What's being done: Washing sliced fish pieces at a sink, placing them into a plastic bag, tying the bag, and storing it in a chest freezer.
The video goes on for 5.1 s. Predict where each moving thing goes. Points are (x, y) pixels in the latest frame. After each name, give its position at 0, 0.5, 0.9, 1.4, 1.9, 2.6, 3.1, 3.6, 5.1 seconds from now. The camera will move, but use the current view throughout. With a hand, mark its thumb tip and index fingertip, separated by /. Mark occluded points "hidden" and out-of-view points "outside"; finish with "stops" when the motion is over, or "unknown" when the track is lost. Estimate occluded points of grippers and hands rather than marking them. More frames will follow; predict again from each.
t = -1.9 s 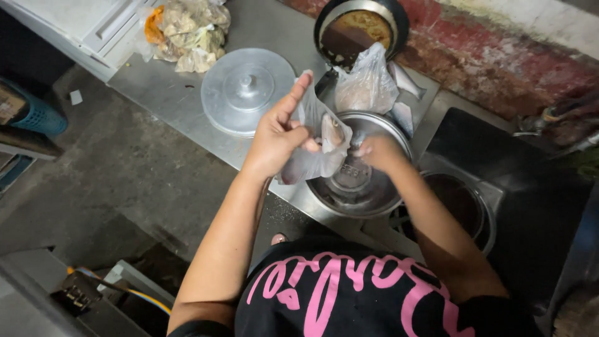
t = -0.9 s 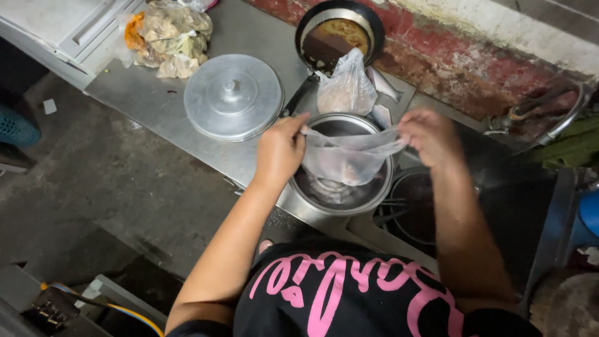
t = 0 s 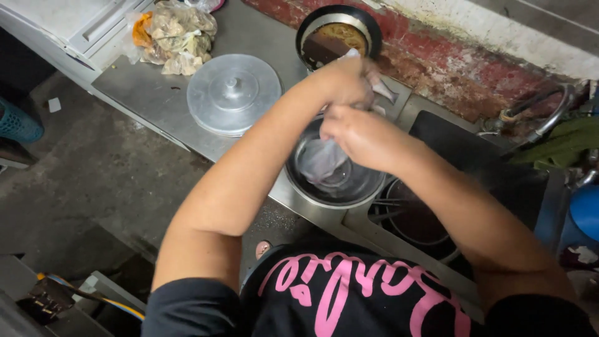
translucent plastic bag of fish pieces: (323, 159) (332, 162) (337, 167) (336, 167) (337, 166) (343, 159) (335, 154) (326, 149) (341, 142)
gray fish slice: (378, 113) (378, 113) (378, 113) (378, 113) (378, 113) (375, 111) (415, 129) (325, 142) hidden
left hand: (373, 105)/(374, 89) (341, 128)/(343, 129) (343, 142)/(344, 136) (344, 133)/(341, 139) (335, 144)/(336, 131) (319, 124)/(319, 126) (312, 114)/(312, 106) (310, 126)/(308, 77) (288, 85)/(296, 75)
right hand: (339, 139)/(327, 141) (357, 137)/(357, 136) (354, 126)/(350, 123) (347, 139)/(349, 141) (346, 148)/(348, 138) (371, 119)/(378, 101) (402, 116)/(412, 118) (334, 169)/(330, 150) (372, 157)/(366, 155)

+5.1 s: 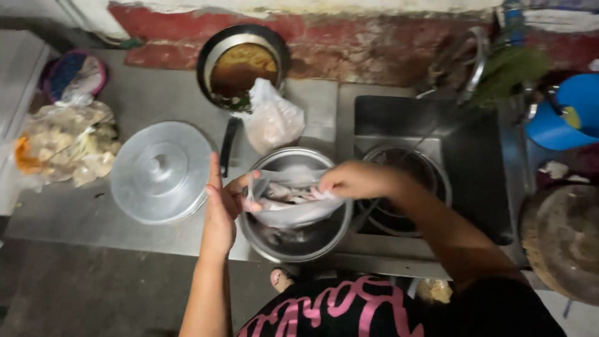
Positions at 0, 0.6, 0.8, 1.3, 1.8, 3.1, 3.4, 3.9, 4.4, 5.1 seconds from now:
translucent plastic bag of fish pieces: (292, 198) (325, 184) (324, 186) (321, 190) (290, 207) (299, 207) (309, 201) (302, 212) (294, 203) (307, 211)
left hand: (203, 187)/(211, 156) (279, 175)/(282, 158) (283, 174)/(285, 157) (281, 165)/(281, 153) (274, 122)/(269, 114) (295, 187)/(290, 187) (295, 186)/(287, 184) (303, 184)/(304, 185) (272, 217)/(272, 214) (309, 186)/(308, 188)
right hand: (331, 190)/(324, 189) (425, 95)/(426, 93) (437, 78)/(435, 82) (354, 158)/(341, 148) (321, 200)/(323, 196) (291, 160)/(285, 161) (298, 174)/(294, 173) (309, 195)/(312, 190) (323, 169)/(329, 166) (310, 177)/(297, 173)

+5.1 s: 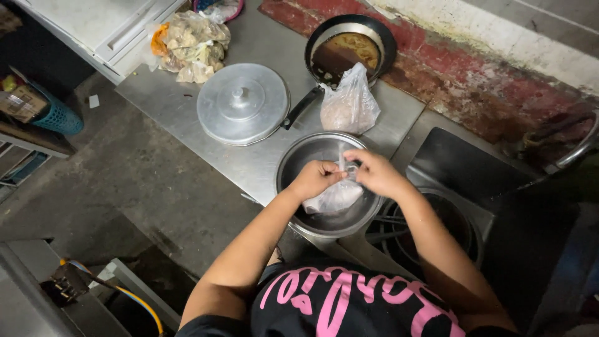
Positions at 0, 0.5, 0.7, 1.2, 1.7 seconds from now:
left hand: (348, 175)/(346, 178) (341, 176)/(337, 172) (345, 179)/(342, 170) (335, 174)/(340, 162) (330, 179)/(332, 174)
right hand: (354, 167)/(345, 158) (357, 179)/(354, 178) (354, 195)/(356, 195) (339, 169)/(338, 167) (338, 174)/(337, 168)

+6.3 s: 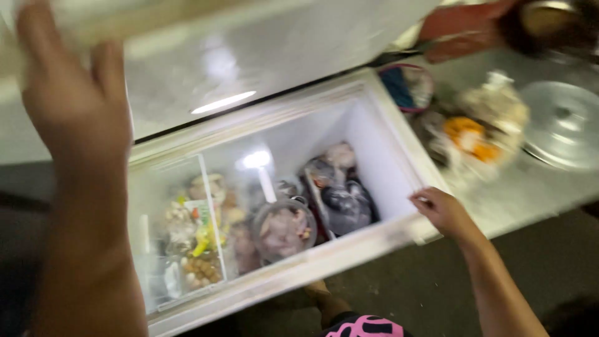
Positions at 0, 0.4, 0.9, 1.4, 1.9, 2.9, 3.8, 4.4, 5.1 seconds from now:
white chest freezer lid: (234, 56) (241, 181) (489, 111) stops
left hand: (102, 47)/(44, 2) (227, 284)/(238, 286) unknown
right hand: (413, 203)/(411, 200) outside outside outside outside outside outside outside outside

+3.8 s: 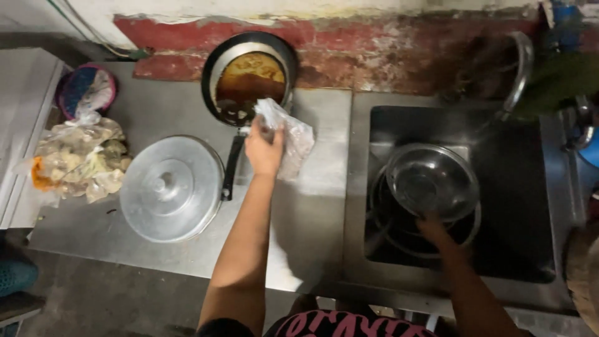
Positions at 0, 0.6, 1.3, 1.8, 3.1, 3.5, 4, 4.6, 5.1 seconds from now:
thin white plastic bag: (288, 140) (280, 154) (285, 164) (312, 199) (317, 214) (324, 214) (318, 213) (310, 212) (308, 212)
left hand: (283, 128)/(261, 117) (301, 191)/(307, 187) (263, 173)/(254, 168) (286, 190)/(286, 184) (306, 217)/(308, 209) (311, 218)/(310, 210) (307, 211)/(309, 203) (298, 201)/(304, 184) (293, 185)/(293, 179)
right hand: (412, 217)/(416, 210) (286, 164)/(281, 157) (278, 146)/(283, 129) (338, 192)/(338, 188) (319, 207)/(318, 201) (327, 200)/(325, 194) (323, 217)/(324, 209) (315, 223)/(313, 205) (308, 228)/(322, 179)

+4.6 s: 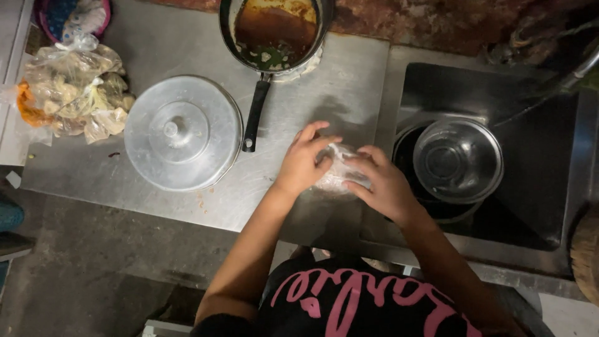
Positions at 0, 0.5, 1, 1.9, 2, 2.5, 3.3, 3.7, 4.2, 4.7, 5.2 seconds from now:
stainless steel bowl: (458, 160) (458, 160) (458, 160) (458, 160) (458, 160) (458, 160) (458, 160) (458, 160) (459, 152) (477, 145) (477, 145)
thin white plastic bag: (338, 169) (338, 169) (339, 179) (311, 171) stops
clear bag of pinkish meat: hidden hidden (327, 178) (518, 196) (518, 194) (523, 188) (452, 166) (459, 163) (462, 153) (467, 153) (468, 149)
left hand: (329, 157)/(339, 139) (334, 138)/(335, 131) (308, 208)/(305, 177) (384, 171)/(396, 159) (407, 168)/(414, 159) (461, 172)/(457, 170) (465, 166)/(461, 165) (467, 155)/(469, 151) (428, 136)/(416, 139) (437, 158)/(431, 158) (437, 135)/(435, 138)
right hand: (347, 182)/(348, 163) (337, 186)/(359, 135) (343, 173)/(347, 177) (577, 204)/(574, 204) (589, 207)/(584, 207) outside (465, 149)/(456, 164) (453, 177)/(454, 158) (479, 153)/(479, 150) (491, 151)/(492, 152) (502, 148)/(500, 151)

